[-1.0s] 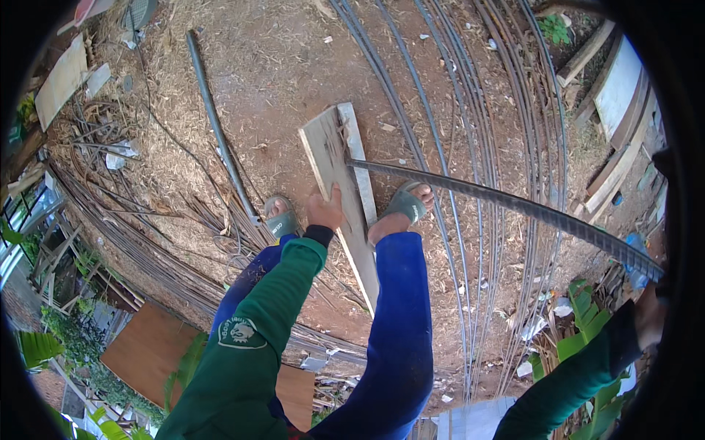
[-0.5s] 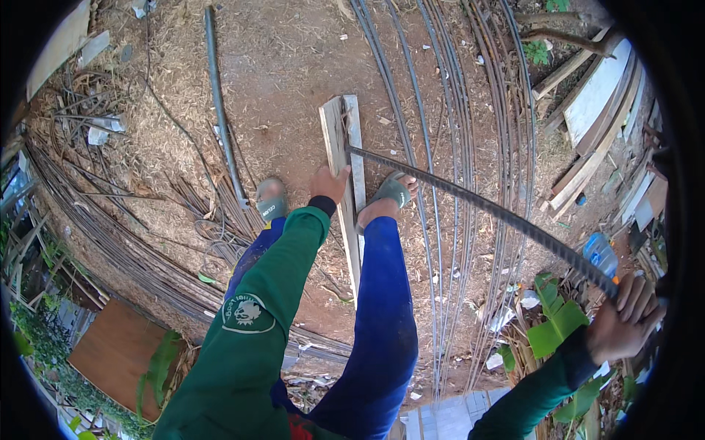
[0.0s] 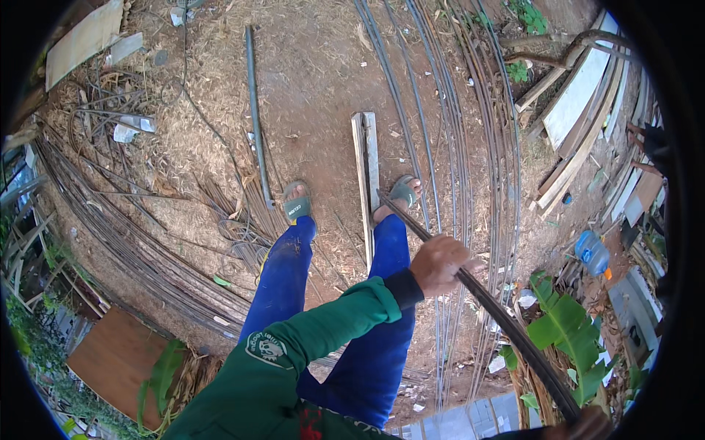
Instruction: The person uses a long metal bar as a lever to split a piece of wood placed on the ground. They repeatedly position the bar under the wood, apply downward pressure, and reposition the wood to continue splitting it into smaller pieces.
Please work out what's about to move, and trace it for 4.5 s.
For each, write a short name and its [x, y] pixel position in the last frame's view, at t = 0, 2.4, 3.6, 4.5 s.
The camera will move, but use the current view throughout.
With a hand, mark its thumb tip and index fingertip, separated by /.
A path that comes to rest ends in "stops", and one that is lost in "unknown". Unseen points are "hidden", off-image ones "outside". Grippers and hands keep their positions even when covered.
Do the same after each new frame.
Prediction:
ribbed metal pry bar: [468, 280] [486, 237] [363, 300] [236, 211]
wooden board with nailed long batten: [367, 178] [373, 184] [335, 183] [335, 183]
left hand: [461, 256]/[452, 251] [384, 204]/[368, 202] [384, 265]/[368, 263] [215, 201]/[225, 206]

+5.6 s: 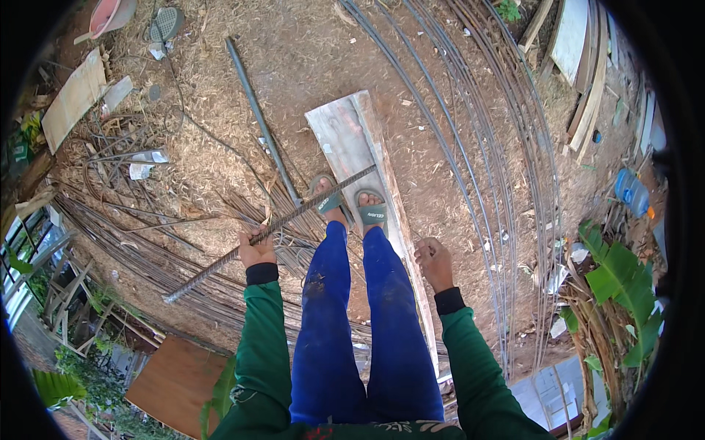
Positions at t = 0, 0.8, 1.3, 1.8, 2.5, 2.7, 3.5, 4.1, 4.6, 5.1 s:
ribbed metal pry bar: [268, 231] [271, 243] [271, 259] [263, 253] [338, 289] [273, 268] [198, 243] [191, 254] [368, 277] [378, 264]
left hand: [236, 237]/[247, 236] [248, 244]/[260, 248] [261, 252]/[274, 248] [183, 318]/[196, 294] [271, 385]/[300, 378] [196, 332]/[213, 331] [94, 286]/[108, 298] [83, 250]/[99, 244] [363, 231]/[369, 246] [370, 210]/[378, 228]
right hand: [421, 244]/[418, 251] [420, 244]/[417, 252] [346, 214]/[331, 229] [318, 205]/[313, 208] [361, 207]/[356, 208] [329, 207]/[321, 212] [235, 223]/[236, 224] [277, 258]/[286, 249] [366, 332]/[376, 319] [381, 318]/[390, 302]

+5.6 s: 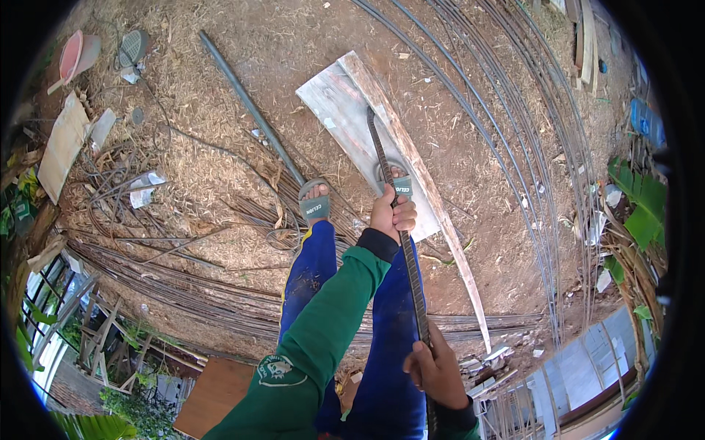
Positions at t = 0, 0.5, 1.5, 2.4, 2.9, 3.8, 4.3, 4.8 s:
ribbed metal pry bar: [411, 261] [383, 257] [379, 234] [383, 245] [373, 236] [383, 231] [368, 211] [373, 208]
left hand: [384, 181]/[397, 199] [367, 186]/[381, 208] [378, 197]/[375, 209] [381, 214]/[375, 214] [374, 197]/[365, 204] [374, 181]/[364, 195] [363, 169]/[347, 181] [373, 172]/[363, 186]
right hand: [412, 338]/[413, 322] [391, 335]/[399, 318] [395, 293]/[402, 296] [408, 325]/[409, 320] [398, 315]/[398, 312] [411, 297]/[408, 306] [396, 289]/[395, 297] [398, 268]/[399, 275]

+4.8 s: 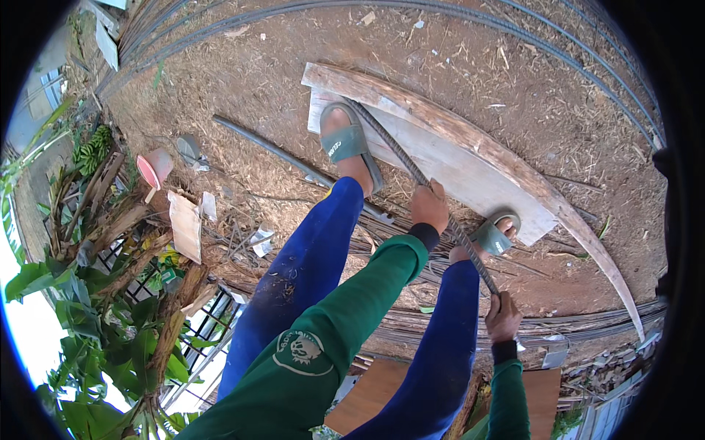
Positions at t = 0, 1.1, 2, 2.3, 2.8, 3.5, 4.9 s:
ribbed metal pry bar: [452, 223] [439, 240] [402, 252] [402, 243] [431, 216] [418, 254] [468, 292]
left hand: [436, 177]/[433, 196] [419, 182]/[420, 198] [401, 202]/[392, 214] [403, 193]/[396, 206] [431, 185]/[419, 192] [416, 208]/[408, 215] [473, 260]/[470, 259]
right hand: [495, 294]/[500, 301] [480, 325]/[484, 337] [429, 371]/[427, 385] [422, 362]/[424, 374] [469, 301]/[474, 307] [453, 349]/[456, 358] [482, 383]/[480, 390]

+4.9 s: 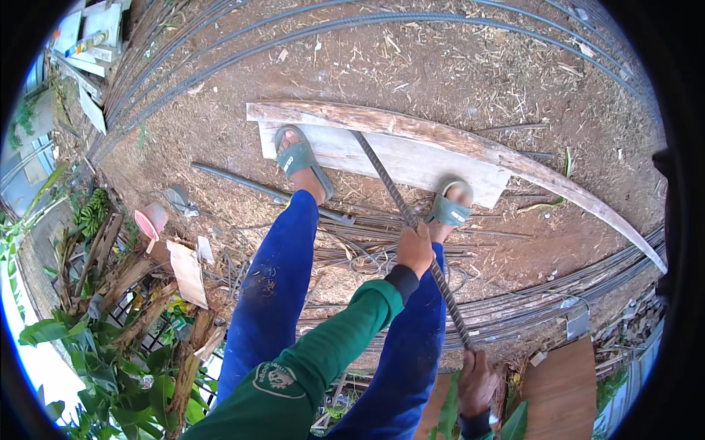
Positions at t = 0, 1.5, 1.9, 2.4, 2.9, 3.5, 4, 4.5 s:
ribbed metal pry bar: [432, 264] [454, 248] [464, 246] [447, 262] [444, 284] [439, 272] [447, 266] [453, 255]
left hand: [432, 235]/[430, 236] [451, 216]/[441, 229] [455, 212]/[449, 222] [430, 217]/[427, 229] [441, 242]/[434, 242] [442, 232]/[429, 243] [447, 227]/[436, 238] [453, 225]/[443, 238]
right hand: [473, 353]/[476, 363] [491, 318]/[495, 329] [502, 306]/[507, 317] [476, 334]/[481, 345] [458, 374]/[457, 386] [450, 350]/[449, 360] [462, 337]/[462, 348] [471, 318]/[472, 327]

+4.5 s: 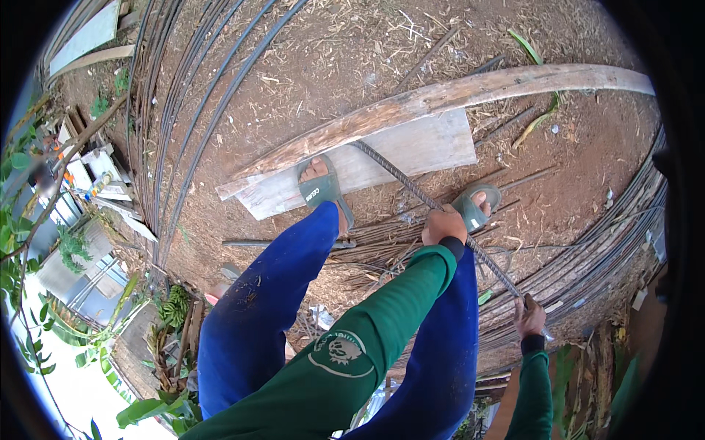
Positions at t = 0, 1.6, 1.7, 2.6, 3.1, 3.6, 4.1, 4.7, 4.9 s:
ribbed metal pry bar: [465, 236] [447, 287] [445, 291] [443, 345] [483, 371] [453, 293] [436, 283] [463, 233] [445, 250]
left hand: [444, 204]/[444, 223] [438, 227]/[431, 239] [437, 227]/[430, 239] [460, 250]/[456, 260] [441, 164]/[443, 160] [449, 232]/[446, 231] [438, 223]/[434, 219] [463, 200]/[454, 201] [449, 208]/[445, 214]
right hand: [517, 302]/[525, 311] [457, 421]/[459, 423] [452, 426]/[455, 425] outside unknown

